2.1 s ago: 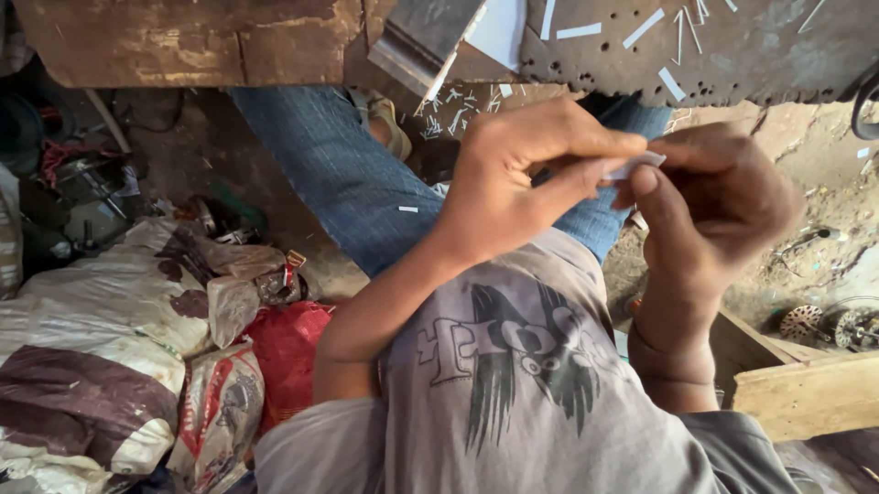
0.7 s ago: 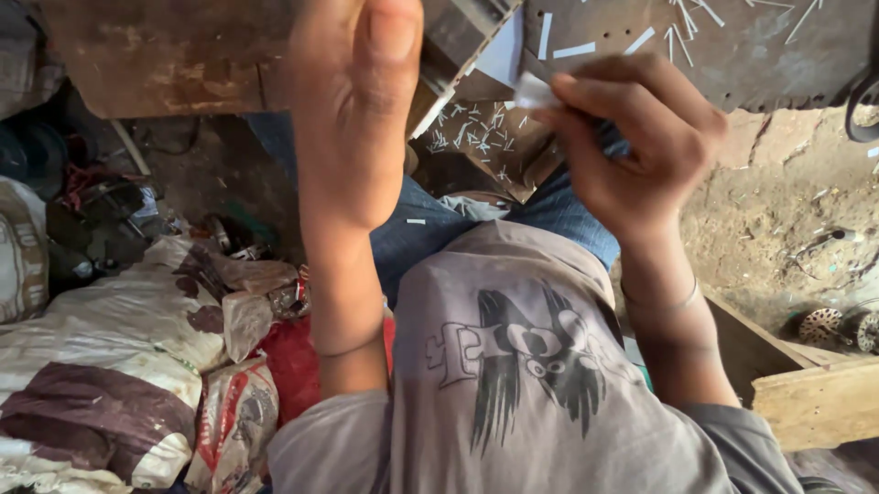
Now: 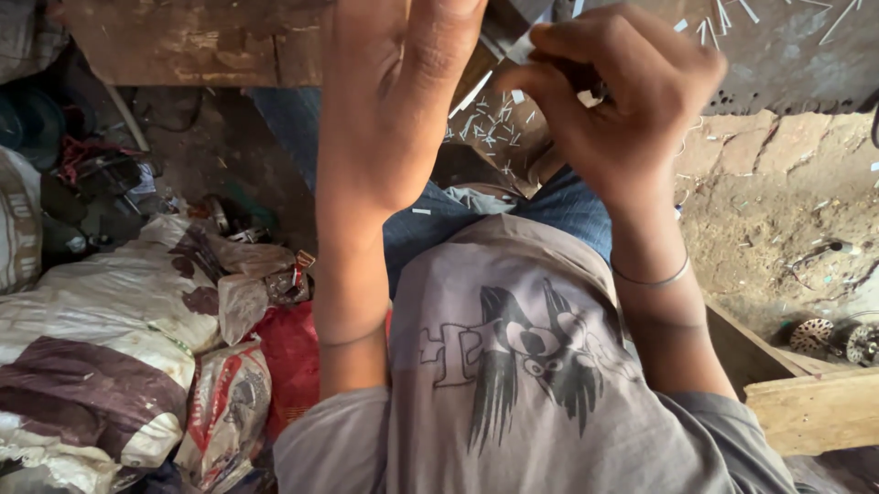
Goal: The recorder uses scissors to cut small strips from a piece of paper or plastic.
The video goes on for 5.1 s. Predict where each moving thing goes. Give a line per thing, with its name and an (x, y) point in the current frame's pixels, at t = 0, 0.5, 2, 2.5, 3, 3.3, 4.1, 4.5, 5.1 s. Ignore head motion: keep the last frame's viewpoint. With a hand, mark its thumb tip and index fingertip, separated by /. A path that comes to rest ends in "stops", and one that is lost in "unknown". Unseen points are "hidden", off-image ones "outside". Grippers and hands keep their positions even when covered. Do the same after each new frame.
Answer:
large black metal scissors: (875, 126) (875, 126) (862, 149) (811, 177) (706, 148) (694, 144) (682, 153) (660, 178) (684, 193)
metal motor stator with yellow label: (488, 34) (487, 37) (470, 14) stops
small white insulation paper piece: hidden hidden hidden hidden (727, 41) (731, 36) (711, 28) (699, 31) (732, 77)
left hand: outside/(444, 59) outside/(433, 75) (586, 129)/(606, 111) outside (696, 63)/(694, 62) (693, 59)/(685, 67) (697, 44)/(686, 35) (673, 36)/(683, 24) (709, 79)/(733, 55)
right hand: (520, 71)/(550, 54) (540, 35)/(582, 42) (780, 203)/(849, 166) (678, 215)/(694, 219) (629, 277)/(715, 174) (615, 270)/(705, 174) (592, 253)/(691, 183) (621, 295)/(661, 194) (633, 299)/(700, 203)

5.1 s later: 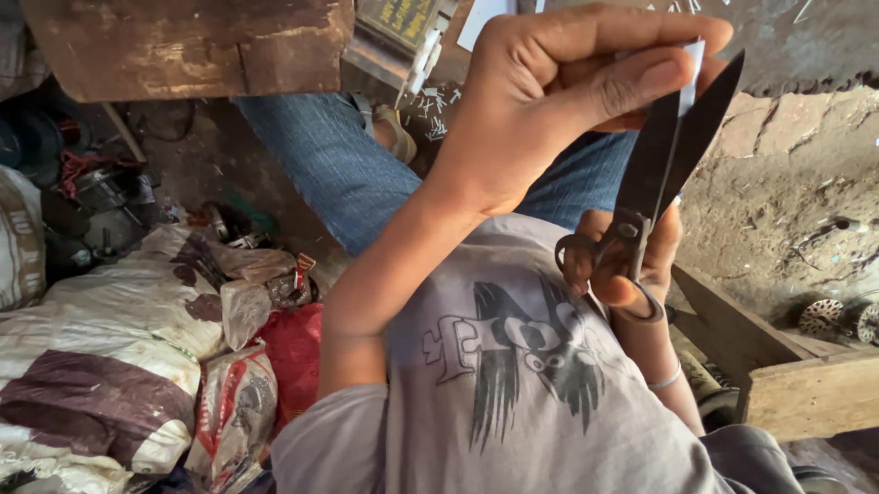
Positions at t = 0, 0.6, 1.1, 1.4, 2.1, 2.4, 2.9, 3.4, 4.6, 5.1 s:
large black metal scissors: (646, 192) (637, 184) (648, 192) (651, 191) (855, 118) (856, 81) stops
small white insulation paper piece: (684, 71) (621, 32) (668, 66) (679, 64) (650, 47) (678, 125) (629, 176) (521, 51) hidden hidden
left hand: (661, 75)/(684, 48) (615, 26)/(608, 15) (655, 72)/(678, 36) (667, 71)/(690, 37) (620, 65)/(637, 21) (649, 158)/(649, 154) (626, 200)/(605, 171) (371, 132)/(360, 132) outside/(343, 10) outside/(343, 10)
right hand: (616, 296)/(678, 196) (611, 291)/(625, 186) (632, 300)/(677, 198) (640, 304)/(681, 205) (816, 136)/(868, 98) (785, 134)/(789, 101) (641, 174)/(648, 176) (540, 65)/(556, 44) unknown

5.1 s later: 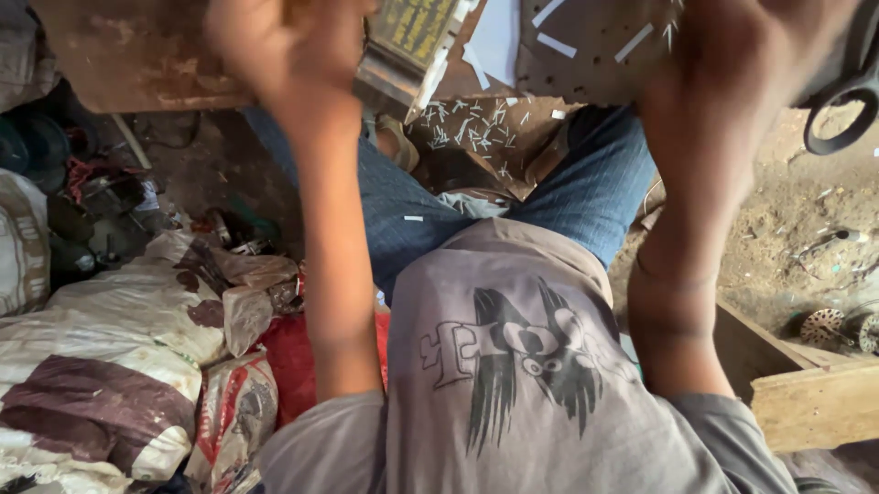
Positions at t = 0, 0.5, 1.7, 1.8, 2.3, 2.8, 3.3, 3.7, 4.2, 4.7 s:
large black metal scissors: (854, 85) (861, 113) (654, 195) (645, 184) (649, 196) (653, 197) (659, 215) (766, 159) (862, 91) (862, 91)
small white insulation paper piece: hidden hidden (699, 81) (693, 78) (651, 61) (681, 67) (698, 101) (668, 74) (666, 140) (605, 184)
left hand: outside/(351, 18) (641, 9)/outside (677, 84)/(707, 57) (679, 73)/(704, 48) (659, 46)/(656, 20) (667, 78)/(692, 45) (694, 113)/(710, 80) (656, 76)/(687, 36) (630, 168)/(643, 170) (630, 218)/(601, 181)
right hand: (710, 32)/(704, 11) (832, 175)/(858, 153) (615, 294)/(684, 191) (587, 274)/(672, 174) (613, 294)/(666, 183) (622, 299)/(684, 202) (626, 305)/(688, 207) (655, 230)/(744, 164) (769, 155)/(767, 104) (638, 188)/(645, 189)

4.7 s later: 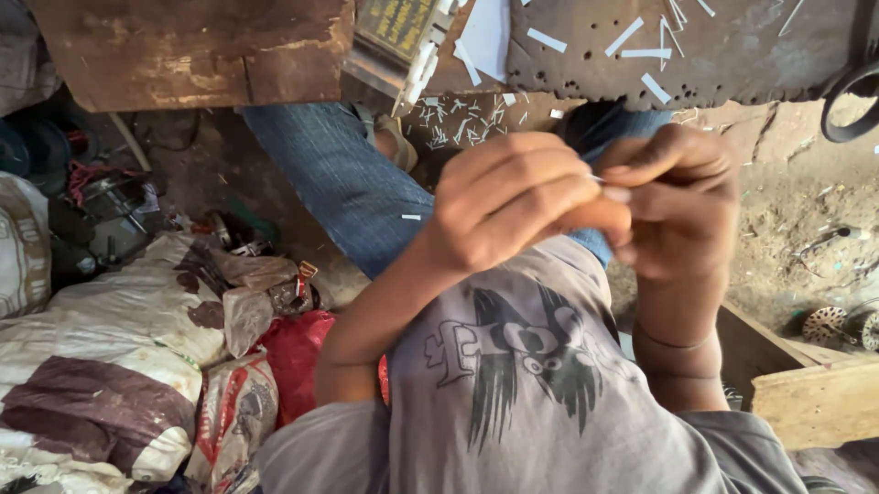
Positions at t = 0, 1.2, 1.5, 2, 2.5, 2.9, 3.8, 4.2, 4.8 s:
large black metal scissors: (861, 80) (861, 80) (861, 80) (861, 80) (862, 74) (807, 137) (639, 193) (626, 183) (632, 196)
small white insulation paper piece: (596, 178) (433, 50) hidden hidden hidden hidden hidden hidden hidden
small white insulation paper piece: hidden hidden hidden hidden (638, 16) (626, 87) (660, 66) (635, 59) (655, 52)
left hand: (622, 212)/(592, 174) (433, 108)/(395, 56) (434, 119)/(396, 50) (445, 52)/(384, 30) (587, 111)/(621, 59) (605, 136)/(633, 100) (648, 68)/(668, 34) (644, 69)/(665, 40) (633, 50)/(658, 19)
right hand: (629, 182)/(637, 182) (452, 51)/(459, 44) (474, 67)/(513, 53) outside (857, 97)/(847, 115) (741, 214)/(794, 169) (630, 302)/(670, 191) (582, 279)/(652, 184) (625, 298)/(659, 191)

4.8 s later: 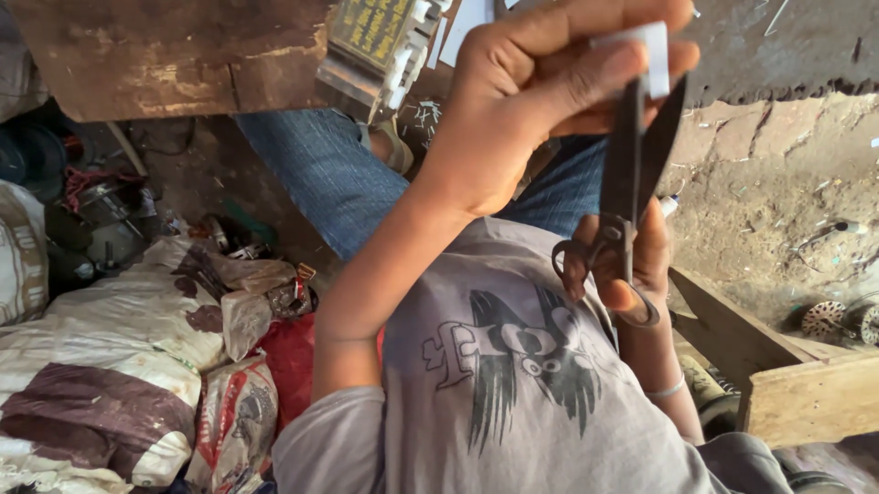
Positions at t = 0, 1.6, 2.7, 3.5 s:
large black metal scissors: (625, 199) (846, 69) stops
small white insulation paper piece: (640, 58) (651, 152) (584, 165) (427, 43)
left hand: (618, 56)/(643, 24) (624, 205)/(646, 179) unknown
right hand: (620, 301)/(652, 193) (673, 151)/(685, 151) (577, 181)/(609, 154) (469, 56)/(460, 46)

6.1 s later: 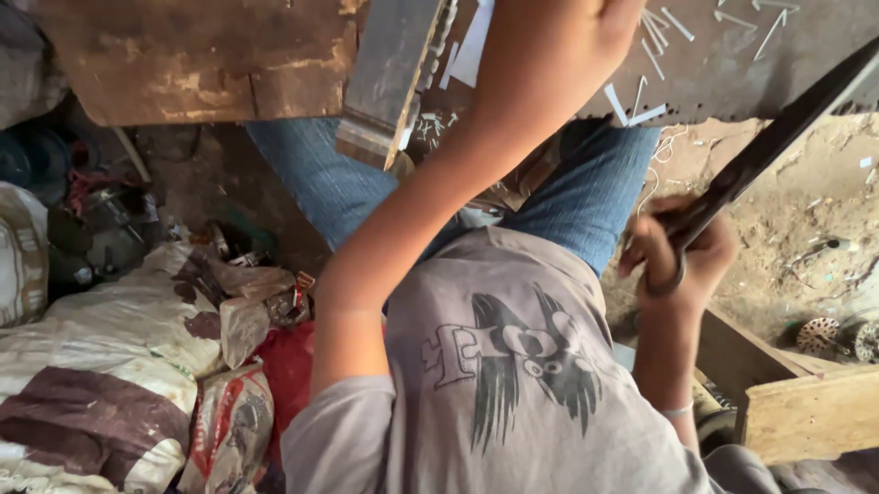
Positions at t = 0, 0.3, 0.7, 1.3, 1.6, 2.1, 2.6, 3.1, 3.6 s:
large black metal scissors: (742, 167) (621, 198) (620, 199) (626, 202) (615, 199) (620, 204) (756, 148) (823, 78) (823, 78)
small white insulation paper piece: hidden (635, 37) (632, 83) (610, 65) (619, 56) (635, 94) (603, 72) (620, 135) (587, 185)
left hand: outside/(600, 18) (614, 31)/(645, 28) (627, 79)/(655, 52) (623, 57)/(606, 47) (614, 52)/(635, 36) (631, 92)/(656, 64) (604, 73)/(636, 39) (613, 166)/(603, 164) (602, 231)/(583, 186)
right hand: (635, 218)/(667, 192) (637, 314)/(669, 193) (626, 308)/(663, 200) (589, 296)/(659, 209) (603, 301)/(650, 192) (610, 301)/(661, 205) (650, 230)/(701, 201) (708, 132)/(695, 111) (611, 181)/(620, 184)

